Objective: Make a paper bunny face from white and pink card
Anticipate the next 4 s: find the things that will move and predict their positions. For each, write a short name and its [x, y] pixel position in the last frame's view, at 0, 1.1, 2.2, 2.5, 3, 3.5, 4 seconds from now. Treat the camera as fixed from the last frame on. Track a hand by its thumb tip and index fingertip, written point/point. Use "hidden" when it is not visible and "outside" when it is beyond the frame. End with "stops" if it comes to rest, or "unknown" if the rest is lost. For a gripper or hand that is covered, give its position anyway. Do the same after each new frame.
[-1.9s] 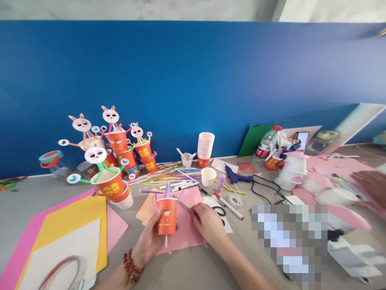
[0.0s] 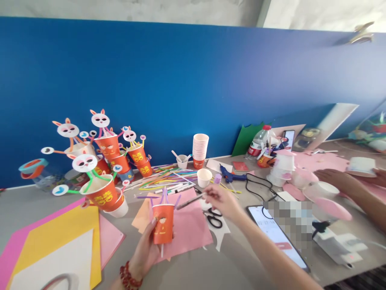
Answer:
orange paper cup with purple straws: [163, 223] [167, 222] [152, 216] [140, 228] [143, 222] [139, 225] [139, 225]
light pink card sheet: [186, 226] [186, 226] [186, 226] [186, 226] [186, 226] [186, 226] [179, 219]
white card with circular cutouts: [218, 227] [218, 227] [218, 227] [218, 227] [218, 227] [218, 227] [211, 246]
left hand: [160, 217]/[165, 218] [162, 217]/[166, 218] [148, 212]/[151, 202] [140, 221]/[141, 212] [134, 220]/[131, 209] [179, 258]/[181, 229] [174, 243]/[178, 239]
right hand: [208, 194]/[205, 193] [286, 124]/[289, 123] [194, 211]/[191, 211] [188, 228]/[184, 229] [189, 226]/[185, 229] [217, 218]/[213, 212] [227, 219]/[221, 214]

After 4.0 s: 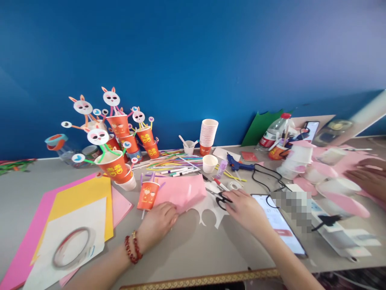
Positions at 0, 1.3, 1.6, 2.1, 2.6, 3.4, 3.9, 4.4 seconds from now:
light pink card sheet: [182, 193] [178, 192] [174, 190] [169, 186] [174, 196] [174, 181] [168, 179] [170, 182]
white card with circular cutouts: [210, 209] [203, 199] [201, 198] [232, 175] [215, 181] [214, 225] [183, 213] [185, 220]
black-handled scissors: [220, 197] [224, 192] [232, 201] stops
left hand: [176, 215]/[180, 213] [168, 211]/[169, 215] [165, 209]/[165, 213] [166, 206]/[166, 211] [178, 220]/[183, 213] [165, 197]/[166, 199] [164, 198]/[165, 201] [165, 202]/[167, 206]
right hand: [229, 202]/[223, 197] [223, 216]/[219, 207] [232, 195]/[227, 195] [274, 186]/[269, 181] [250, 191]/[242, 179] [260, 238]/[246, 225] [214, 212]/[209, 212] unknown

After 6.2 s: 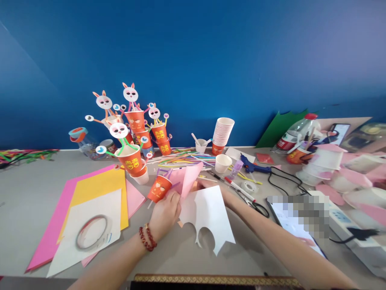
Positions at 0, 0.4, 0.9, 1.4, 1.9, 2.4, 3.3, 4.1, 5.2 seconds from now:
orange paper cup with purple straws: [159, 188] [159, 188] [159, 188] [159, 188] [159, 188] [159, 188] [159, 188] [159, 188] [169, 178]
light pink card sheet: [185, 179] [193, 187] [197, 189] stops
small white card circle: hidden [232, 183] [202, 228] [193, 259] [224, 209] [244, 178] [204, 215] stops
left hand: [178, 200]/[179, 202] [194, 222]/[194, 210] [188, 202]/[194, 198] [222, 223]/[234, 217] [182, 204]/[189, 194] [175, 211]/[186, 205] [198, 227]/[203, 216] [200, 233]/[205, 220] [168, 185]/[160, 166]
right hand: [202, 189]/[201, 190] [236, 183]/[237, 183] [212, 229]/[205, 232] [201, 247]/[191, 248] [213, 224]/[213, 229] [246, 179]/[248, 182] [210, 213]/[206, 210] [206, 214]/[204, 210] [220, 197]/[217, 199]

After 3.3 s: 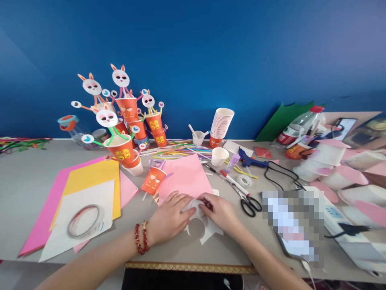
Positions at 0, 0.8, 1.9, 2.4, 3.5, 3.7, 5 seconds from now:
orange paper cup with purple straws: [153, 181] [153, 181] [162, 170] [156, 175] stops
pink card strip: hidden hidden hidden hidden [173, 205] [180, 203] [193, 200]
left hand: [189, 219]/[195, 209] [190, 225]/[197, 212] [161, 177]/[153, 158] [157, 181]/[149, 162] [176, 189]/[178, 191] [179, 187]/[180, 189] [194, 202]/[188, 209]
right hand: [202, 205]/[198, 202] [199, 207]/[197, 203] [213, 191]/[210, 193] [203, 186]/[194, 181] [195, 195]/[197, 198] [197, 192]/[193, 210] [193, 185]/[198, 188]

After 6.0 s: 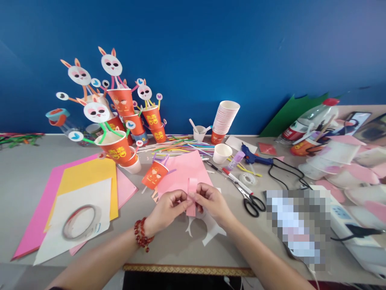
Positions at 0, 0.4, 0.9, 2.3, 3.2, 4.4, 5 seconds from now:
pink card strip: [192, 197] [192, 197] [192, 198] [186, 211] [185, 213] [191, 198] [191, 195]
left hand: [193, 199]/[185, 207] [193, 199]/[186, 207] [193, 200]/[185, 207] [186, 192]/[183, 195] [184, 190]/[183, 195] [195, 210]/[189, 210] [197, 212]/[194, 214]
right hand: [190, 193]/[197, 198] [189, 196]/[197, 199] [189, 195]/[198, 199] [182, 207]/[193, 211] [181, 209]/[192, 212] [190, 203]/[199, 206] [201, 207]/[206, 213]

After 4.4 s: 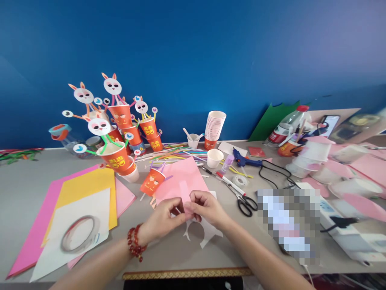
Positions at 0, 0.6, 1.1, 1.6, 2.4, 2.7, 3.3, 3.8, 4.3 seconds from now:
black-handled scissors: [240, 198] [240, 198] [240, 199] [230, 209] [185, 204] [186, 203] stops
pink card strip: [186, 200] [186, 196] [183, 195] [175, 184] [165, 178] [167, 178] stops
left hand: [190, 211]/[185, 212] [192, 212]/[189, 215] [191, 211]/[191, 212] [185, 196]/[184, 197] [175, 186]/[177, 187] [177, 187]/[178, 188] [179, 186]/[180, 187] stops
right hand: [185, 203]/[194, 207] [195, 207]/[200, 213] [251, 206]/[252, 208] [236, 219]/[225, 213] [184, 214]/[188, 217] [185, 212]/[190, 216] [186, 210]/[190, 217] [187, 210]/[192, 217] [187, 210]/[193, 217]

